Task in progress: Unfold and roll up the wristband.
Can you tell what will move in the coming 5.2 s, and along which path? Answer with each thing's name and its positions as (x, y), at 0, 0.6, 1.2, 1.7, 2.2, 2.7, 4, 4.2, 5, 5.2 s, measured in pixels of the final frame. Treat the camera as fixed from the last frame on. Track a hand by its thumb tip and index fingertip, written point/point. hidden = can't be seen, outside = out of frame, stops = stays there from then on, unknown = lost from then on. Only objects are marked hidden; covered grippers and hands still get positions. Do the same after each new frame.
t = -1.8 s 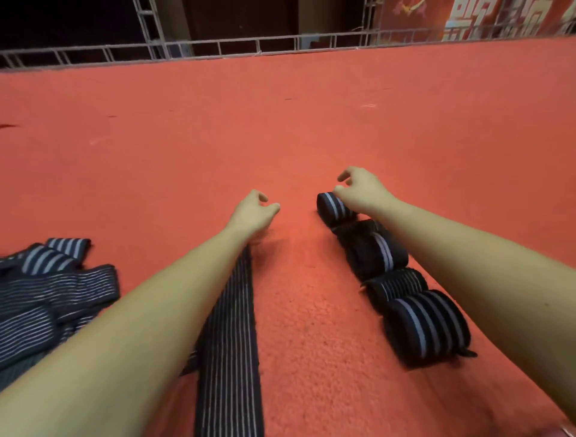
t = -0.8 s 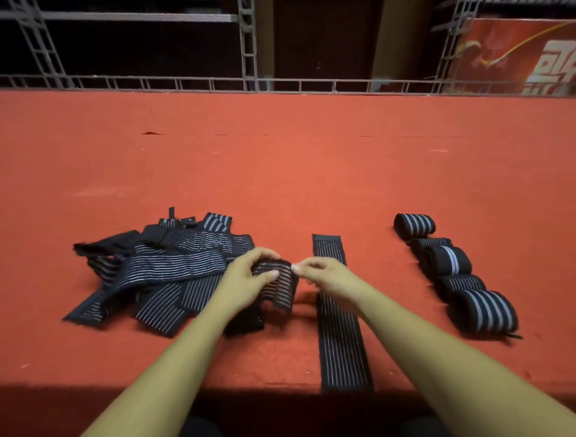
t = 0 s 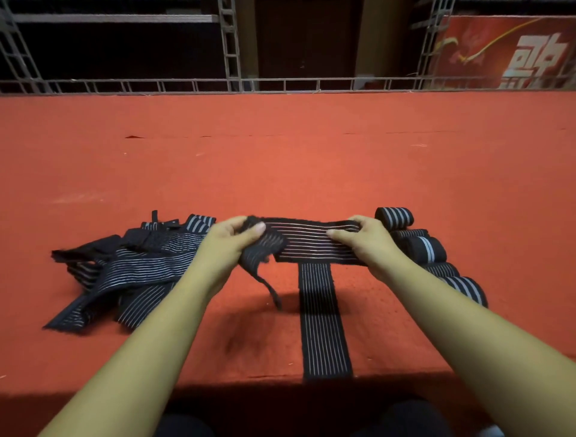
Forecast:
black pinstriped wristband with velcro patch: (297, 241) (282, 233) (295, 259) (311, 278) (327, 273) (320, 280) (321, 300) (320, 299) (318, 296) (318, 295)
left hand: (263, 229)/(268, 231) (262, 232)/(258, 229) (294, 238)/(298, 240) (303, 295)/(306, 282) (318, 339)/(320, 328) (321, 347)/(320, 276) (303, 252)/(297, 252) (301, 242)/(295, 237) (287, 230)/(290, 225) (287, 224)/(291, 220)
right hand: (327, 231)/(336, 231) (305, 249)/(306, 241) (307, 245)/(304, 246) (359, 204)/(357, 204) (341, 193)/(338, 195) (336, 208)/(331, 211) (316, 230)/(320, 230) (317, 227)/(322, 226) (313, 226)/(315, 232) (313, 224)/(315, 231)

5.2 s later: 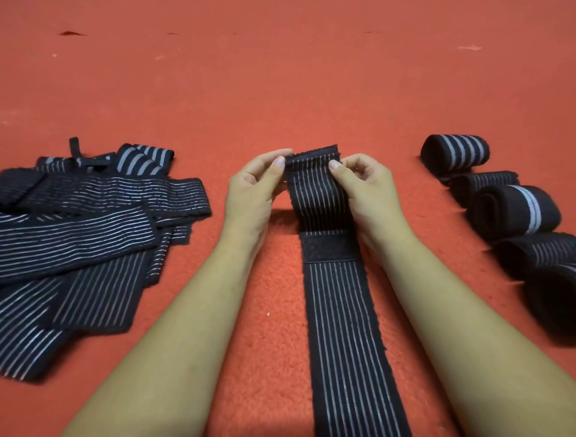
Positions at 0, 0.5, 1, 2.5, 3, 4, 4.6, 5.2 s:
black pinstriped wristband with velcro patch: (335, 284) (334, 284) (334, 283) (323, 277) (323, 259) (314, 241) (313, 224) (309, 205)
left hand: (283, 161)/(291, 153) (293, 165)/(300, 164) (298, 175)/(298, 157) (299, 169)/(301, 176) (301, 170)/(303, 181) (295, 170)/(300, 165) (304, 173)/(307, 165) (301, 176)/(303, 163)
right hand: (330, 162)/(333, 173) (324, 165)/(322, 162) (324, 165)/(325, 151) (312, 188)/(316, 171) (310, 188)/(312, 176) (307, 187)/(310, 168) (310, 174)/(312, 164) (308, 175)/(312, 165)

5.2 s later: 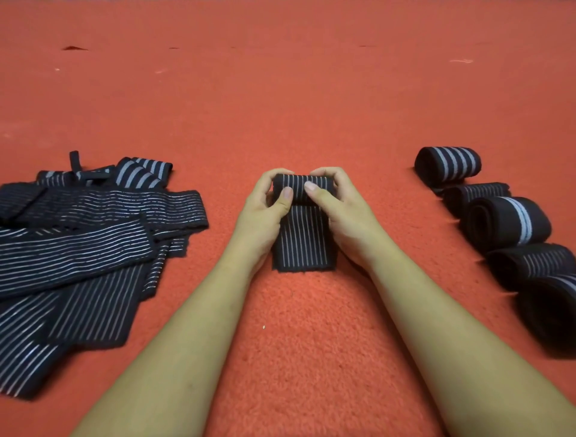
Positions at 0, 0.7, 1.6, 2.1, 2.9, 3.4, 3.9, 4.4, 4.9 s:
black pinstriped wristband with velcro patch: (304, 218) (305, 202) (306, 193) (359, 167) (376, 169) (384, 172) stops
black pinstriped wristband: (120, 206) (120, 206) (120, 206) (120, 206) (120, 206) (120, 206) (142, 207) (173, 174) (305, 321)
left hand: (296, 190)/(298, 177) (298, 198)/(297, 174) (298, 189)/(297, 174) (344, 175)/(347, 154) (258, 167)/(260, 159) (109, 235)/(79, 203) (103, 242)/(100, 226) (136, 255)/(140, 211) (199, 264)/(193, 256)
right hand: (303, 189)/(307, 179) (306, 182)/(306, 179) (310, 190)/(311, 175) (367, 165)/(378, 161) (380, 171)/(394, 160) (171, 236)/(194, 215) (189, 215)/(187, 215) (296, 165)/(291, 150) (401, 301)/(397, 297)

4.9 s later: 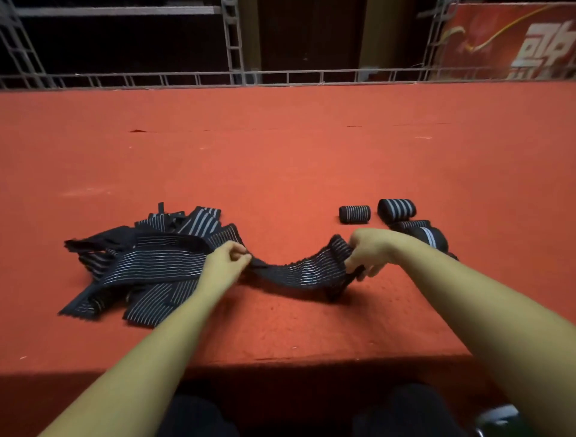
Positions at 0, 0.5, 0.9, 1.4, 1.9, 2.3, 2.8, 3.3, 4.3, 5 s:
black pinstriped wristband: (304, 270) (327, 269) (320, 271) (300, 297) (296, 277) (298, 272) (312, 229) (317, 261) (308, 289) (317, 305)
black pinstriped wristband with velcro patch: (220, 237) (220, 237) (220, 237) (223, 249) stops
left hand: (250, 258)/(247, 254) (234, 286)/(222, 269) (235, 277)/(222, 252) (229, 272)/(230, 286) (250, 262)/(256, 275) (278, 241)/(278, 242) (307, 258)/(312, 235) (313, 294)/(307, 269) (305, 297)/(303, 283) (316, 326)/(312, 316)
right hand: (350, 269)/(349, 268) (272, 266)/(286, 257) (260, 268)/(273, 263) (275, 286)/(289, 283) (281, 264)/(293, 260) (288, 240)/(296, 248) (321, 168)/(329, 164) (338, 179)/(336, 183) (315, 253)/(314, 247) (321, 285)/(319, 271)

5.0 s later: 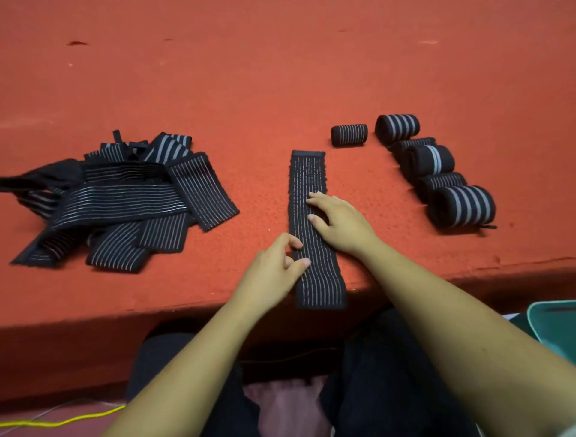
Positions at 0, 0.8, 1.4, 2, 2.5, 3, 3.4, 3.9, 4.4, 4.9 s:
black pinstriped wristband with velcro patch: (202, 189) (198, 184) (221, 198) (243, 192) (291, 190) (301, 195) (307, 200) (323, 209) (316, 211) (310, 217)
left hand: (307, 259)/(302, 249) (213, 214)/(208, 216) (292, 219)/(296, 223) (212, 220)/(200, 203) (188, 208)/(176, 197) (298, 186)/(304, 160) (301, 209)/(310, 200) (309, 269)/(317, 254) (313, 258)/(296, 236) (317, 271)/(311, 236)
right hand: (311, 216)/(308, 200) (310, 217)/(307, 201) (287, 192)/(284, 202) (323, 173)/(323, 175) (367, 146)/(369, 152) (305, 192)/(300, 194) (351, 119)/(349, 114) (353, 120)/(351, 109) (328, 112)/(324, 104) (314, 127)/(310, 123)

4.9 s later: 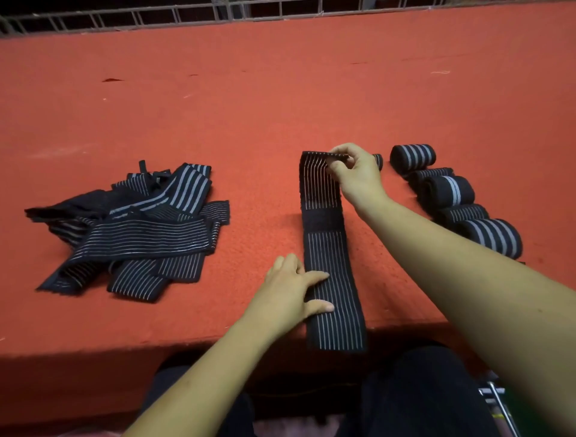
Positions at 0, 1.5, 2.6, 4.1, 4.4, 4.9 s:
black pinstriped wristband with velcro patch: (327, 250) (328, 263) (326, 254) stops
left hand: (333, 305)/(328, 268) (296, 178)/(303, 191) (308, 175)/(306, 185) (309, 185)/(304, 178) (312, 178)/(312, 179) (307, 177)/(309, 177)
right hand: (330, 160)/(327, 157) (327, 184)/(329, 180) (327, 172)/(334, 178) (319, 178)/(317, 176) (319, 185)/(320, 174) (317, 188)/(314, 179)

